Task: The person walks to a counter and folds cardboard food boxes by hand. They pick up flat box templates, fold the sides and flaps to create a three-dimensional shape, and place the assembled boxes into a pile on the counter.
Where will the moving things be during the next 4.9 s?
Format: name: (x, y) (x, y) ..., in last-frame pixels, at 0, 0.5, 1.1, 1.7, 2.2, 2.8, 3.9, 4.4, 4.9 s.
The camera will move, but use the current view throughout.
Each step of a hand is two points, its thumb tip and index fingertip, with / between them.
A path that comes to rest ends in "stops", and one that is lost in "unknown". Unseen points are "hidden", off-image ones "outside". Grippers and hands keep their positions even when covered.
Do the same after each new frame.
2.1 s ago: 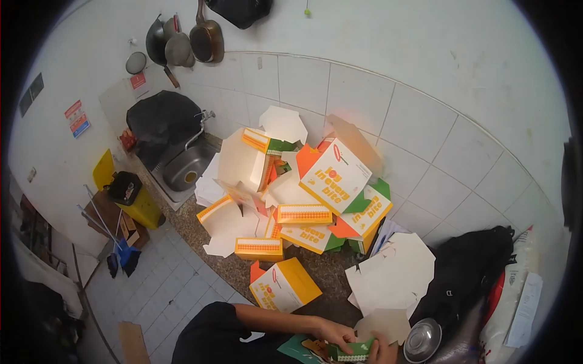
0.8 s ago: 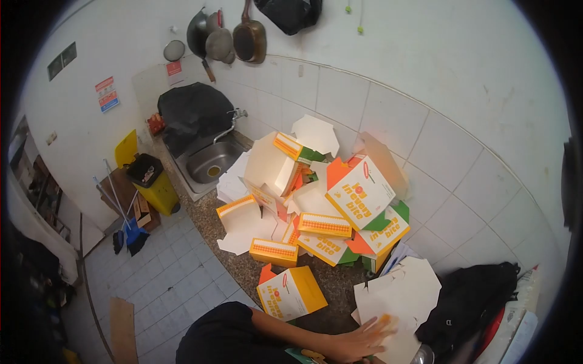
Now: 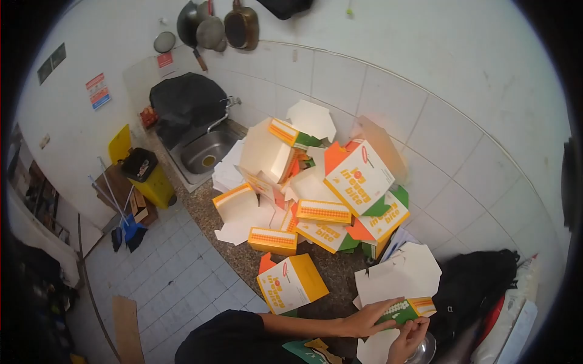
yellow and white cardboard food box: (401, 318) (392, 324) (377, 318) (345, 276) (313, 111) (307, 119) stops
yellow and white cardboard food box: (401, 275) (401, 275) (401, 275) (401, 275) (401, 275) (401, 284) (432, 319) (426, 347) (403, 357)
left hand: (394, 319)/(402, 292) (388, 323)/(398, 299) (363, 306)/(366, 301) (313, 270)/(324, 268) (301, 123)/(290, 132) (273, 226)/(274, 224) (347, 343)/(354, 341) (344, 352)/(342, 357) (341, 352)/(335, 358)
right hand: (411, 318)/(414, 317) (389, 327)/(397, 321) (402, 337)/(414, 327) (388, 334)/(389, 321) (370, 310)/(388, 298) (383, 300)/(381, 300) (372, 363)/(379, 362) (381, 359)/(385, 355) (363, 354)/(363, 355)

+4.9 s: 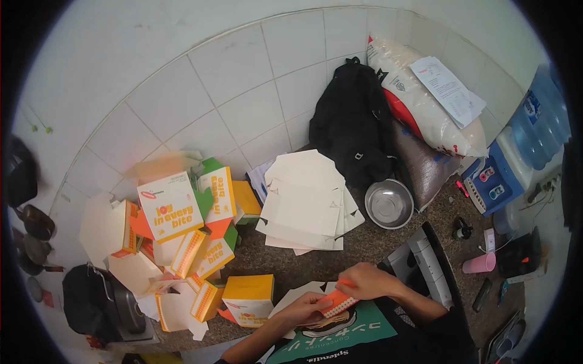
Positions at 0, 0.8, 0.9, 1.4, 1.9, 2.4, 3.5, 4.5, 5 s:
yellow and white cardboard food box: (319, 302) (316, 205) (381, 219) (369, 238) (339, 253) (336, 261) (312, 291) (336, 242) (364, 226)
left hand: (330, 298)/(337, 302) (310, 268)/(288, 246) (321, 270)/(315, 249) (310, 274)/(299, 248) (299, 270)/(277, 250) (289, 262)/(300, 264) (326, 297)/(332, 299) (332, 282)/(329, 275) (339, 249)/(317, 231)
right hand: (339, 285)/(343, 282) (330, 263)/(317, 251) (337, 260)/(326, 241) (323, 266)/(318, 249) (303, 278)/(293, 265) (363, 280)/(358, 279) (331, 279)/(325, 268) (331, 283)/(331, 270) (350, 243)/(346, 239)

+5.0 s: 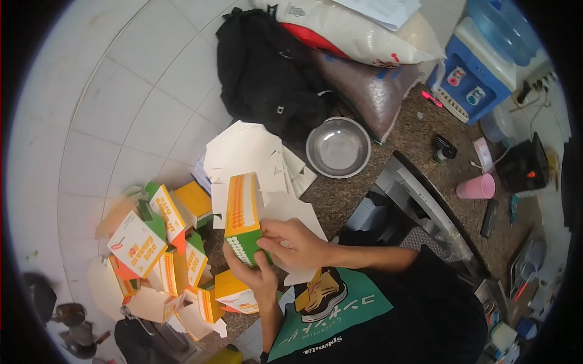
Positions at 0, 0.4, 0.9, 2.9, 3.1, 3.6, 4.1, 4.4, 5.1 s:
yellow and white cardboard food box: (260, 223) (278, 239) (193, 254) hidden hidden (100, 275) stops
yellow and white cardboard food box: (235, 291) (235, 291) (235, 291) (235, 291) (235, 291) (235, 291) (235, 291) (235, 291) (277, 309)
yellow and white cardboard food box: (246, 153) (246, 153) (246, 153) (246, 153) (246, 153) (246, 153) (240, 228) (313, 311) (318, 281)
left hand: (258, 245)/(232, 232) (262, 255)/(236, 243) (251, 319)/(224, 311) (366, 263)/(374, 262) (348, 279)/(354, 278) (318, 294)/(321, 294) (301, 324)/(297, 327) (344, 331)/(337, 326) (275, 322)/(267, 309)
right hand: (261, 241)/(257, 236) (270, 230)/(274, 224) (231, 284)/(218, 283) (305, 294)/(303, 290) (319, 284)/(316, 281) (246, 226)/(236, 217) (301, 248)/(297, 254) (347, 303)/(345, 311) (339, 288)/(339, 288)

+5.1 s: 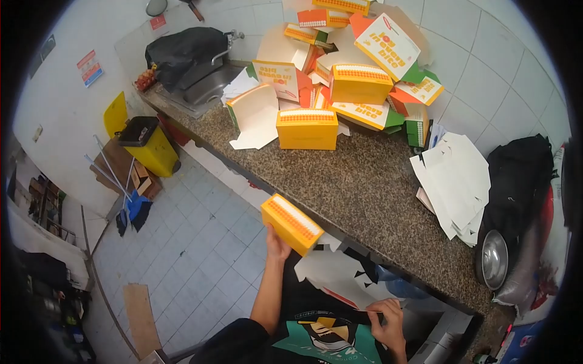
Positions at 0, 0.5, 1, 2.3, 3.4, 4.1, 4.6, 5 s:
yellow and white cardboard food box: (294, 225) (305, 254) (268, 265) (253, 110) stops
yellow and white cardboard food box: (342, 278) (358, 281) (352, 281) (310, 300) (278, 212) (336, 266) (320, 252) (338, 293)
left hand: (265, 222)/(281, 210) (260, 226)/(275, 232) (227, 266)/(234, 255) (320, 319)/(321, 316) (293, 283)/(273, 260) (305, 281)/(280, 246) (274, 247)/(295, 251) (300, 328)/(308, 321)
right hand: (369, 309)/(370, 309) (360, 307)/(357, 305) (366, 312)/(365, 310) (330, 328)/(330, 319) (311, 300)/(305, 287) (294, 280)/(297, 264) (364, 320)/(353, 299) (343, 317)/(336, 308)

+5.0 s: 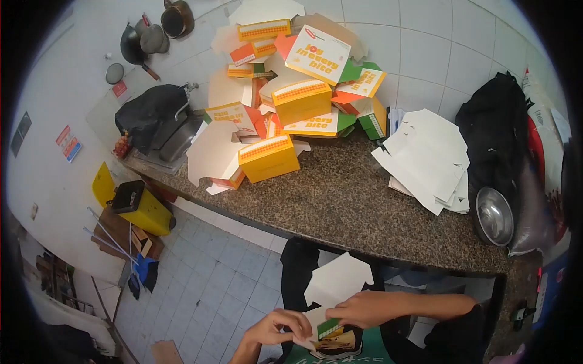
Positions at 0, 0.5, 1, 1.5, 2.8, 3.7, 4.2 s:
yellow and white cardboard food box: (330, 300) (318, 322) (310, 324) (297, 284) (309, 247) (330, 142) (330, 142)
yellow and white cardboard food box: (424, 159) (424, 159) (424, 159) (424, 159) (424, 159) (436, 139) (353, 227)
left hand: (300, 341)/(307, 333) (319, 334)/(326, 336) (323, 336)/(325, 336) (300, 316)/(296, 312) (286, 264)/(261, 241) (326, 288)/(326, 286) (332, 286)/(332, 261)
right hand: (341, 322)/(332, 314) (338, 333)/(331, 326) (323, 329)/(317, 320) (323, 313)/(319, 293) (290, 262)/(292, 249) (457, 146)/(458, 146) (395, 275)/(410, 283)

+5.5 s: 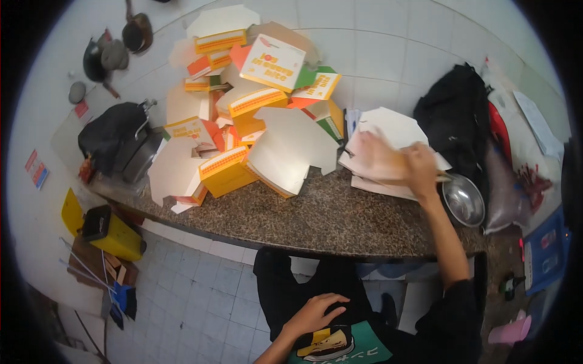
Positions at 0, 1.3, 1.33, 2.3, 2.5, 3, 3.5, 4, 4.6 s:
yellow and white cardboard food box: (387, 157) (303, 338) (301, 338) (283, 286) (279, 267) (290, 269) (273, 297) (303, 310) (291, 326)
left hand: (344, 307)/(347, 298) (319, 335)/(326, 340) (319, 335)/(326, 339) (281, 314)/(276, 299) (298, 321)/(250, 301) (263, 304)/(231, 291) (230, 306)/(241, 290) (289, 342)/(293, 335) (295, 336)/(301, 334)
right hand: (409, 158)/(405, 152) (323, 318)/(324, 314) (322, 320)/(325, 317) (306, 298)/(307, 299) (287, 306)/(284, 290) (281, 307)/(276, 288) (327, 328)/(299, 304) (319, 331)/(310, 329) (320, 317)/(312, 307)

